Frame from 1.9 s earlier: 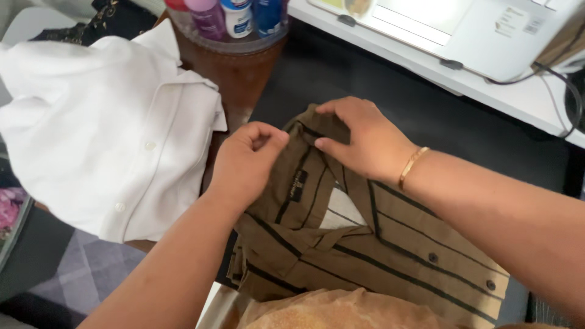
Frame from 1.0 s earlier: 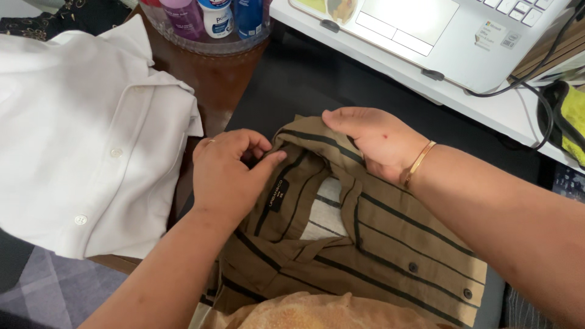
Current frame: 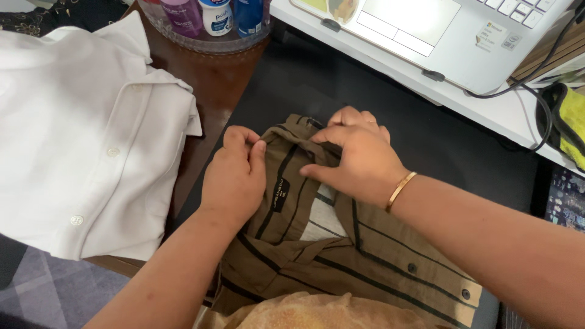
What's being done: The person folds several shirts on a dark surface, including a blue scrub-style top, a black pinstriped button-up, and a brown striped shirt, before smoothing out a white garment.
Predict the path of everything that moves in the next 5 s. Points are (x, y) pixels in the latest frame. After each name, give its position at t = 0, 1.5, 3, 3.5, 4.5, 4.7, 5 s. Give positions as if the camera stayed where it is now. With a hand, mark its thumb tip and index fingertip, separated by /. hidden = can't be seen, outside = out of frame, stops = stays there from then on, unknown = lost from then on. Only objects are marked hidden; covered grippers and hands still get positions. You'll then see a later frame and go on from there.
left hand: (261, 145)/(252, 143) (261, 138)/(263, 133) (200, 227)/(197, 214) (214, 229)/(212, 210) (288, 182)/(279, 133) (291, 178)/(273, 132) (363, 211)/(359, 156)
right hand: (312, 164)/(314, 141) (335, 169)/(323, 152) (300, 125)/(282, 119) (303, 129)/(302, 111) (321, 269)/(330, 212) (342, 288)/(344, 233) (381, 230)/(399, 190)

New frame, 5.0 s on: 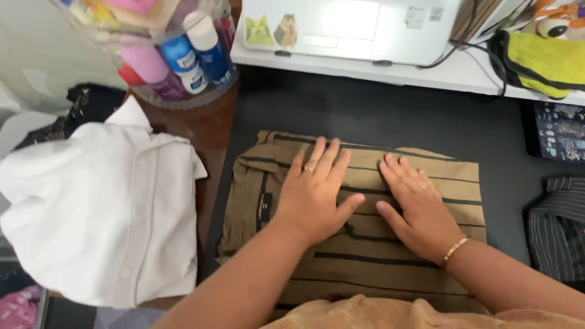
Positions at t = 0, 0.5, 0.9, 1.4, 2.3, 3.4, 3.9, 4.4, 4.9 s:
brown striped shirt: (356, 228) (356, 228) (356, 228) (363, 224) (358, 220) (358, 220) (358, 220) (359, 226) (366, 235)
left hand: (355, 195)/(336, 148) (336, 187)/(308, 136) (339, 171)/(330, 140) (324, 139)/(319, 137) (375, 193)/(376, 147) (313, 303)/(346, 228) (318, 326)/(329, 300) (282, 320)/(285, 306) (268, 299)/(272, 297)
right hand: (382, 207)/(384, 165) (447, 183)/(476, 147) (412, 187)/(423, 148) (446, 156)/(452, 150) (382, 187)/(389, 145) (459, 270)/(482, 223) (443, 323)/(435, 287) (474, 319)/(468, 309) (466, 314)/(469, 309)

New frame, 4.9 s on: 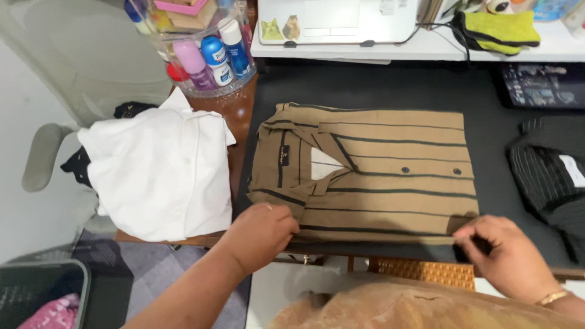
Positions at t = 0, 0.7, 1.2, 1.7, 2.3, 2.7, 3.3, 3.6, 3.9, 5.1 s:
brown striped shirt: (363, 174) (353, 181) (353, 181) (353, 181) (360, 176) (359, 178) (461, 177) outside outside outside
left hand: (288, 237)/(291, 235) (253, 247)/(275, 243) (277, 237)/(265, 238) (268, 232)/(257, 221) (287, 187)/(288, 192) (283, 181)/(291, 183) (348, 196)/(358, 187) (493, 214)/(488, 193) outside outside
right hand: (459, 241)/(461, 236) (473, 245)/(469, 243) (363, 247)/(368, 200) (476, 250)/(496, 226) (469, 199)/(467, 202) (453, 191)/(453, 202) (559, 144)/(545, 127) outside outside outside

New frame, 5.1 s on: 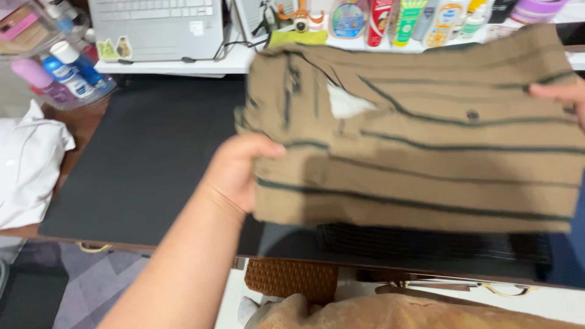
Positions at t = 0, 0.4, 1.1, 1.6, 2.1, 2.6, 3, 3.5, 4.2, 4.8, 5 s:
brown striped shirt: (416, 137) (415, 196) (417, 194) (412, 189) (405, 192) (414, 196) (412, 195) (400, 186) stops
white button-up shirt: (27, 169) (27, 169) (27, 169) (27, 169) (27, 169) (27, 169) (27, 169) (27, 169) (23, 165) (32, 155) (21, 149)
left hand: (275, 153)/(300, 138) (314, 204)/(314, 187) (316, 201)/(312, 187) (316, 191)/(313, 179) (307, 204)/(294, 187) (314, 179)/(297, 165) (269, 186)/(266, 181) (174, 195)/(169, 192) outside/(9, 210) (3, 183)/(19, 185) (15, 163)/(4, 157)
right hand: (501, 121)/(491, 112) (516, 185)/(515, 168) (533, 211)/(536, 203) (529, 223)/(526, 217) (516, 240)/(524, 233) (509, 199)/(521, 208) (511, 204)/(536, 192) (386, 206)/(403, 168) (403, 207)/(413, 205) (234, 205)/(253, 175) (194, 210)/(206, 184)

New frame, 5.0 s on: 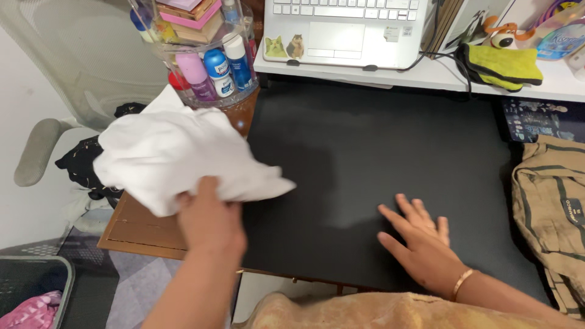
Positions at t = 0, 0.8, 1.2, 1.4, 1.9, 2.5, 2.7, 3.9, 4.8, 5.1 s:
white button-up shirt: (183, 157) (312, 216) (319, 216) (432, 166) (503, 118) (401, 241) (411, 249) (451, 241) (457, 247) (449, 245)
left hand: (215, 181)/(187, 170) (256, 234)/(254, 231) (256, 218)/(248, 213) (324, 251)/(325, 253) (352, 221)/(434, 243) (296, 242)/(257, 253) (288, 245)/(270, 248) (477, 229)/(437, 214) (431, 177)/(434, 162) (429, 178)/(434, 162)
right hand: (383, 239)/(381, 208) (413, 216)/(403, 222) (442, 173)/(410, 163) (573, 80)/(541, 40) outside (472, 246)/(482, 207) (467, 248)/(480, 197) (527, 264)/(482, 240) (530, 254)/(494, 224) (529, 250)/(489, 233)

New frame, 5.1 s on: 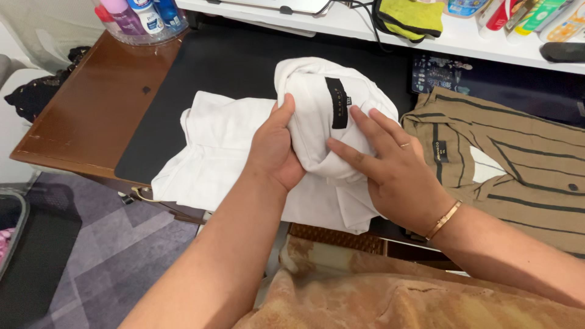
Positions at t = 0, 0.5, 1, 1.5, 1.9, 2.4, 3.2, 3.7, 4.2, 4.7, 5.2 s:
white button-up shirt: (283, 151) (297, 149) (363, 163) (337, 153) (240, 126) (208, 130) (220, 152) (230, 160) (214, 160) (207, 144) (207, 162)
left hand: (287, 95)/(307, 87) (333, 81)/(369, 71) (282, 227)/(269, 166) (220, 167)/(208, 135) (105, 147)/(91, 122) (112, 148)/(123, 103) (94, 158)/(90, 166) (126, 140)/(116, 102) (99, 151)/(108, 123) (46, 32)/(42, 24) (28, 128)/(45, 124)
right hand: (371, 167)/(329, 145) (379, 117)/(398, 84) (567, 193)/(543, 180) (531, 150)/(515, 143) (405, 129)/(399, 123) (283, 180)/(311, 135) (354, 157)/(390, 147) (375, 184)/(402, 182) (342, 213)/(367, 196) (406, 78)/(398, 95) (382, 209)/(385, 206)

